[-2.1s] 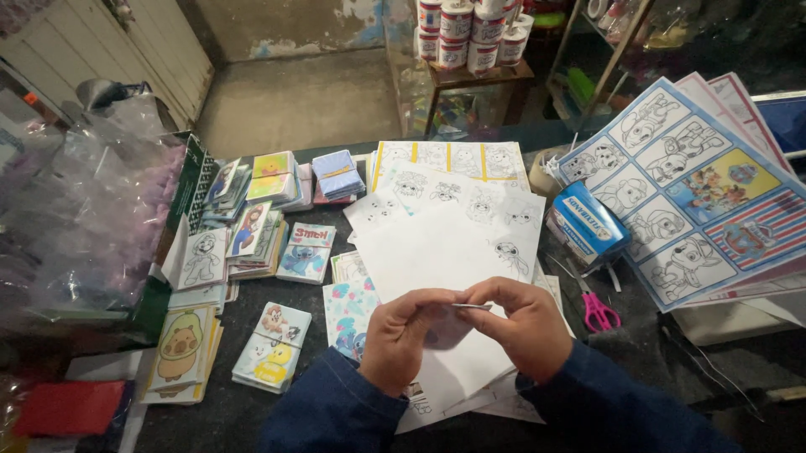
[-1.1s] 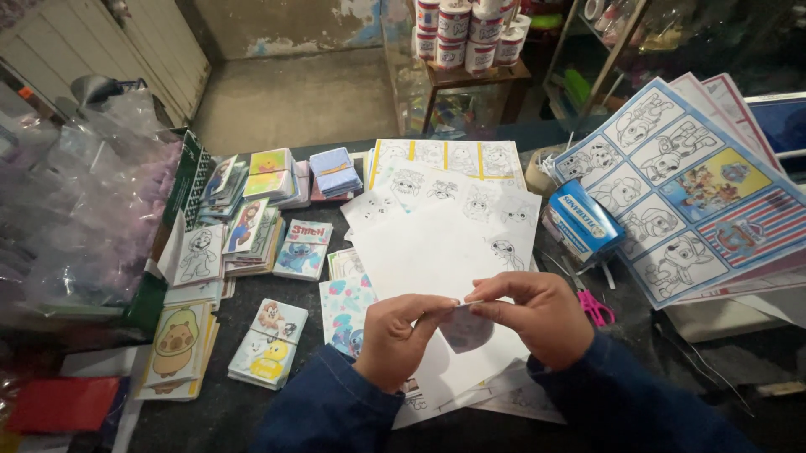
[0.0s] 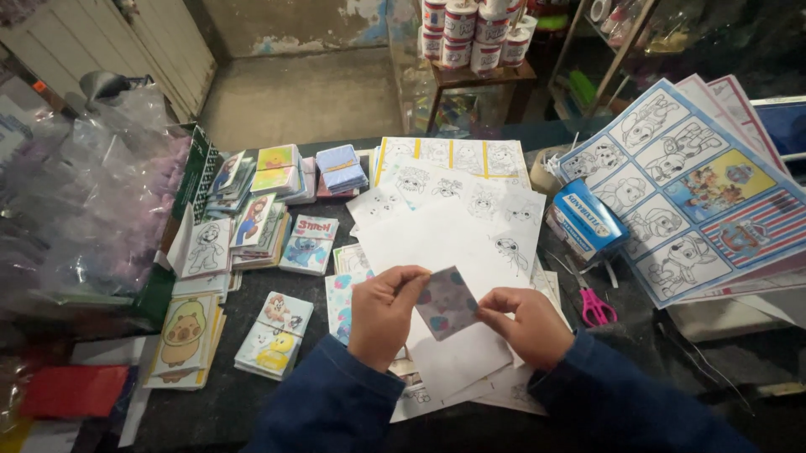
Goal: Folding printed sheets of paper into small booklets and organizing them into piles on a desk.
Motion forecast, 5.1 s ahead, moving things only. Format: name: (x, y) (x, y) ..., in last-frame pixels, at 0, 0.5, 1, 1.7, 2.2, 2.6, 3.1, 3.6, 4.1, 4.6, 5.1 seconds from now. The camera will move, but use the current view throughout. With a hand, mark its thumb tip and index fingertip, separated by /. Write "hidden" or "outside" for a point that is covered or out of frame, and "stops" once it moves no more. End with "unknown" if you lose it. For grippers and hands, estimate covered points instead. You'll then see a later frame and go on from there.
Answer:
small booklet with blue and pink pattern: (446, 303) (383, 280) (342, 319) (351, 309) stops
printed sheet with yellow chick cover: (437, 255) (437, 255) (437, 255) (451, 299) (463, 300) (480, 357) (491, 350) (489, 351) (481, 340) (471, 340) (468, 330)
left hand: (424, 279)/(427, 276) (346, 254)/(351, 246) (342, 300)/(330, 277) (444, 389)/(436, 377) (418, 330)/(404, 306) (409, 300)/(431, 293) (437, 343)/(453, 317) (431, 337)/(456, 311) (436, 331)/(453, 312) (422, 311)/(449, 315) (433, 347)/(420, 298)
right hand: (480, 316)/(480, 316) (491, 319)/(517, 329) (499, 307)/(519, 279) (501, 356)/(490, 288) (532, 335)/(513, 314) (570, 405)/(547, 386) (514, 304)/(517, 295) (505, 310)/(512, 296) (500, 306)/(507, 279) (497, 304)/(490, 289) (500, 296)/(491, 282)

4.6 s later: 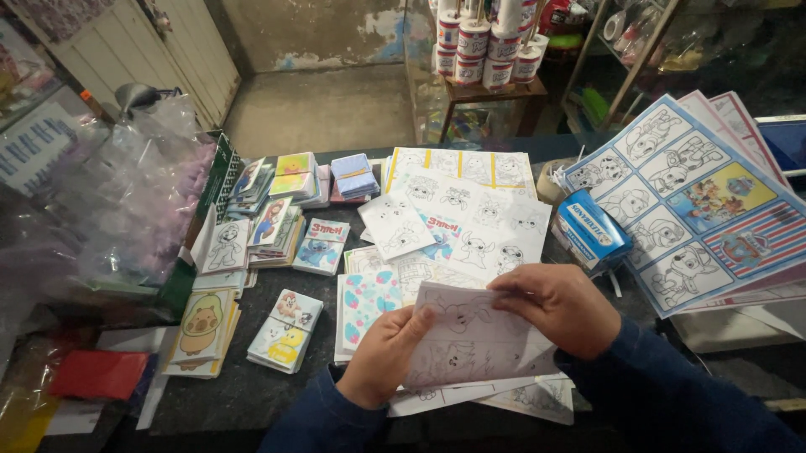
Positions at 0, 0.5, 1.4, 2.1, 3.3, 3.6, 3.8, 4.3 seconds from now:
left hand: (428, 311)/(453, 317) (437, 346)/(426, 299) (414, 329)/(412, 326) (414, 325)/(413, 312) (428, 317)/(429, 304) (423, 319)/(429, 308) (424, 322)/(430, 306) (433, 321)/(434, 311)
right hand: (500, 307)/(494, 292) (502, 299)/(494, 286) (502, 300)/(494, 288) (506, 305)/(491, 282) (506, 313)/(481, 297) (507, 315)/(484, 303) (509, 313)/(484, 299) (510, 324)/(479, 308)

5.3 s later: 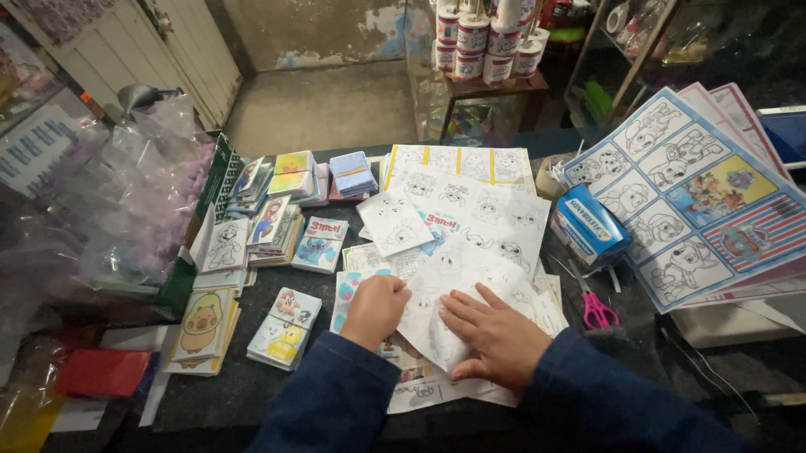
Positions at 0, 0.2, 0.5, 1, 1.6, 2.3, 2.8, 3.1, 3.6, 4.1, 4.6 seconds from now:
printed sheet with yellow chick cover: (453, 297) (450, 299) (457, 297) (451, 290) (453, 284) (467, 299) (464, 298) (456, 311) (454, 322) stops
left hand: (408, 292)/(403, 293) (410, 292)/(404, 294) (410, 292)/(406, 295) (407, 284)/(402, 285) (405, 282)/(402, 286) (427, 286)/(438, 274) (416, 302)/(439, 283) (440, 306)/(449, 281) (434, 304)/(442, 294) (437, 313)/(439, 306) (439, 313)/(441, 305)
right hand: (453, 379)/(445, 311) (468, 389)/(460, 311) (502, 359)/(510, 291) (482, 372)/(483, 299) (501, 350)/(503, 309) (526, 325)/(519, 310) (520, 303)/(528, 309) (506, 319)/(514, 316) (496, 327)/(501, 325) stops

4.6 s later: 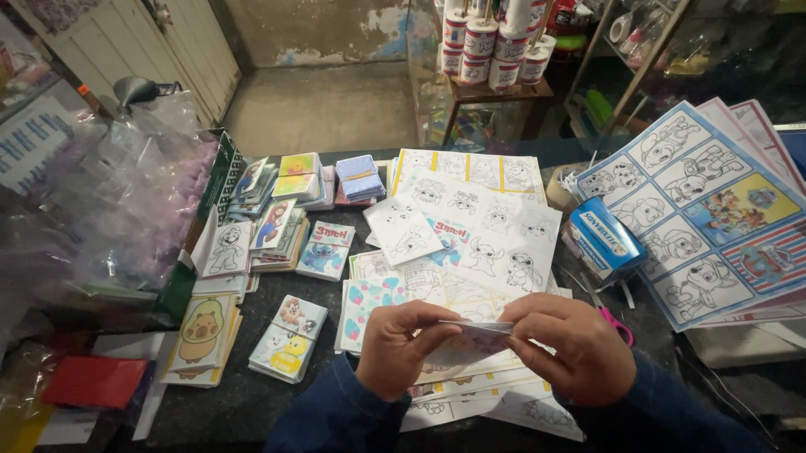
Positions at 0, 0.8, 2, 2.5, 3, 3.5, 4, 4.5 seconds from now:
left hand: (455, 331)/(458, 322) (453, 329)/(455, 321) (441, 323)/(444, 320) (460, 331)/(463, 322) (432, 300)/(439, 299) (433, 300)/(426, 301) stops
right hand: (516, 348)/(522, 346) (513, 344)/(519, 336) (511, 321)/(509, 324) (503, 325)/(504, 321) (502, 322)/(502, 328) (505, 337)/(487, 323) (468, 304)/(446, 286) (561, 376)/(531, 356)

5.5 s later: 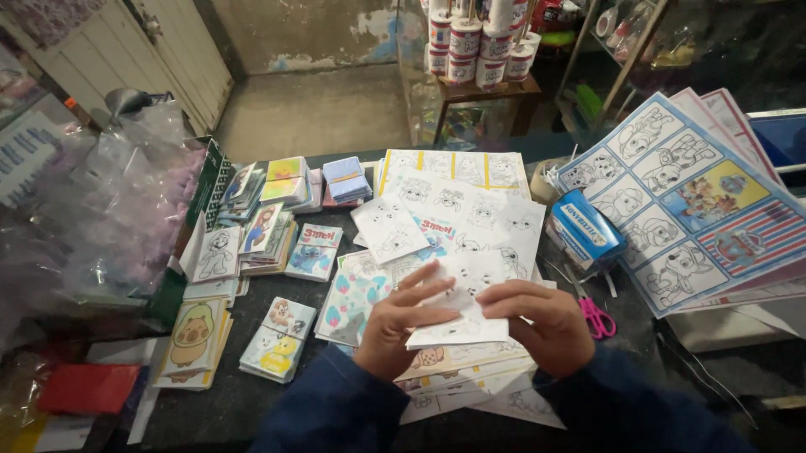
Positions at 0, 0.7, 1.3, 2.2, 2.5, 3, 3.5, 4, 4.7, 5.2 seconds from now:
printed sheet with yellow chick cover: (460, 299) (448, 349) (438, 342) (448, 341) (442, 335) (450, 330) (457, 331) (456, 345) (457, 341) (446, 330)
left hand: (449, 334)/(454, 319) (441, 310)/(453, 308) (436, 313)/(439, 304) (439, 319)/(449, 312) (437, 320)/(442, 317) (433, 317)/(438, 314) (435, 316)/(438, 310) (437, 318)/(441, 313) (433, 305)/(438, 305) (425, 299)/(428, 299)
right hand: (495, 324)/(491, 314) (475, 361)/(481, 357) (460, 333)/(464, 329) (465, 320)/(472, 326) (458, 332)/(473, 332) (460, 329)/(457, 317) (473, 320)/(469, 311) (464, 318)/(458, 317) (457, 317)/(465, 326) (457, 327)/(481, 339)

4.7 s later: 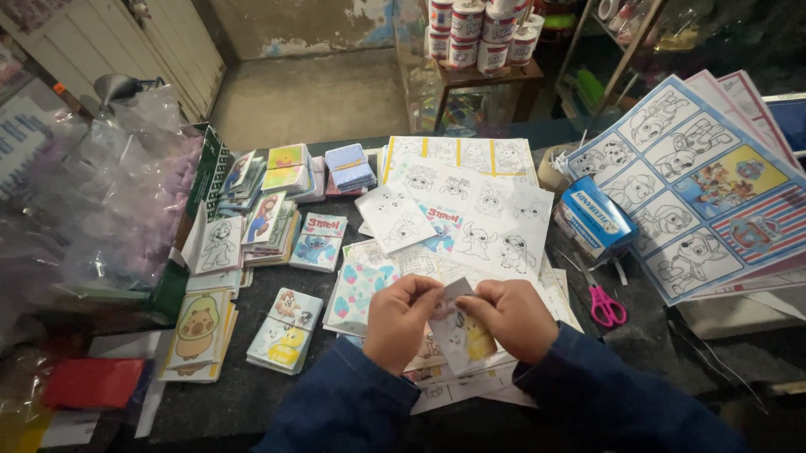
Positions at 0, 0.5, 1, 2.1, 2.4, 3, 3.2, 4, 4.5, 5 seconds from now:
printed sheet with yellow chick cover: (462, 328) (451, 318) (452, 324) (448, 329) (456, 322) (498, 298) (480, 301) (469, 273) hidden hidden
folded Stitch sheet with balloon pattern: (384, 274) (384, 274) (384, 274) (384, 274) (384, 274) (384, 274) (384, 274) (376, 308) (422, 274) (447, 286)
left hand: (438, 293)/(443, 293) (430, 288)/(433, 288) (430, 293)/(429, 291) (431, 296)/(427, 293) (443, 296)/(443, 288) (393, 315)/(358, 278) (380, 315)/(349, 280) (371, 314)/(343, 284) (374, 305)/(343, 264) (430, 315)/(430, 270)
right hand: (463, 305)/(471, 313) (462, 315)/(487, 326) (479, 327)/(496, 325) (503, 383)/(481, 349) (500, 341)/(496, 299) (516, 317)/(518, 299) (503, 313)/(500, 293) (395, 313)/(397, 294) (455, 280)/(471, 262) (485, 311)/(473, 273)

